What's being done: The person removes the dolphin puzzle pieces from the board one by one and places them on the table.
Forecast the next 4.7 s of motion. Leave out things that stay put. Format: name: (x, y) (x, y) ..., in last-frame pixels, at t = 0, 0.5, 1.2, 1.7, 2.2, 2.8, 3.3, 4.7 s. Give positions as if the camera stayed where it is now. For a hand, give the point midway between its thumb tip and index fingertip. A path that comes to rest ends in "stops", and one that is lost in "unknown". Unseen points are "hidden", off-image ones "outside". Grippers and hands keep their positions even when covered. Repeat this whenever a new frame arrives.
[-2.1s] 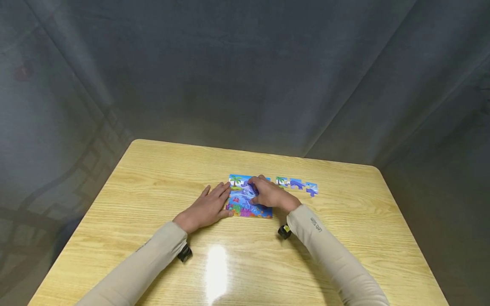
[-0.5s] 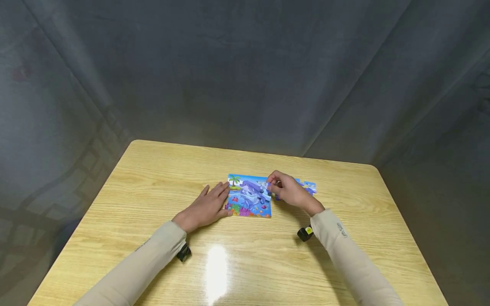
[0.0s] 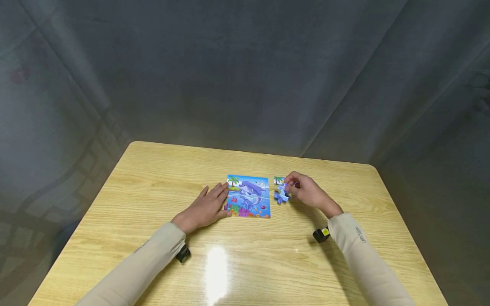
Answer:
dolphin face puzzle piece: (283, 194) (294, 197) (301, 199) (297, 199) stops
right hand: (289, 187) (301, 191) (307, 193) (303, 192) (300, 191) (294, 192) (275, 194) (266, 199)

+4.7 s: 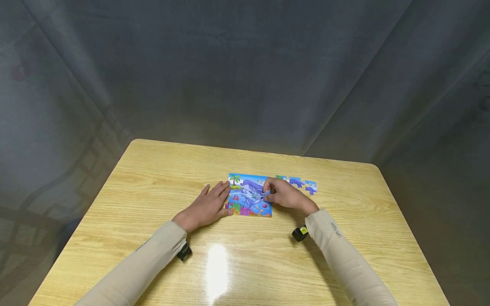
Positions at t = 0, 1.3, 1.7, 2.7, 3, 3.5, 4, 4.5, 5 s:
blue water edge puzzle piece: (262, 195) (267, 193) (277, 194) (306, 195) (311, 198) stops
right hand: (267, 198) (273, 197) (284, 195) (314, 195) (318, 197) stops

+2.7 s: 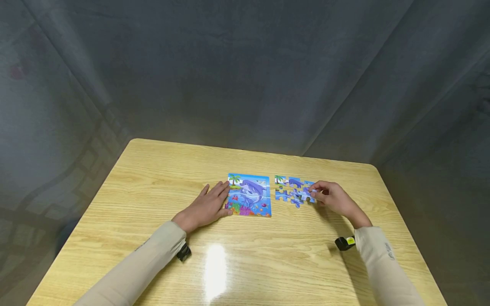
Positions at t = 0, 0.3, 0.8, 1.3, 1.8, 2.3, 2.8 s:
blue water edge puzzle piece: (305, 196) (311, 198) (314, 201) (311, 200) stops

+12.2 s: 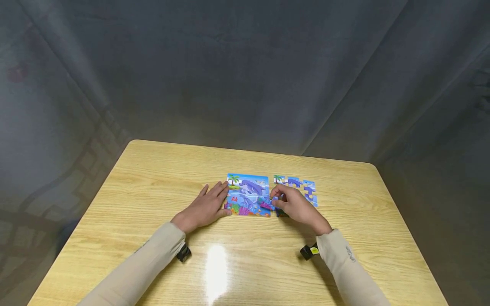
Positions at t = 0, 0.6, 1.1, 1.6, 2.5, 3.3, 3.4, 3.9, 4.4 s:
pink coral edge puzzle piece: (267, 204) (288, 208) (301, 211) (299, 213) (296, 212) hidden hidden hidden hidden
right hand: (274, 202) (296, 206) (309, 211) (305, 211) (303, 206) (271, 204) (269, 205) (262, 209) (262, 205)

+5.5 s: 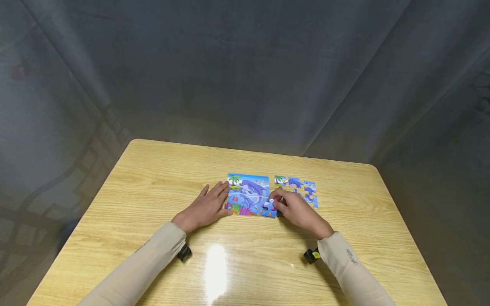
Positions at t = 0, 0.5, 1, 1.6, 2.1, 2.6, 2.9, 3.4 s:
red fish corner puzzle piece: (269, 208) (290, 208) (301, 210) (313, 210) (315, 214) (313, 214) (312, 214) hidden
right hand: (274, 204) (295, 204) (307, 205) (320, 205) stops

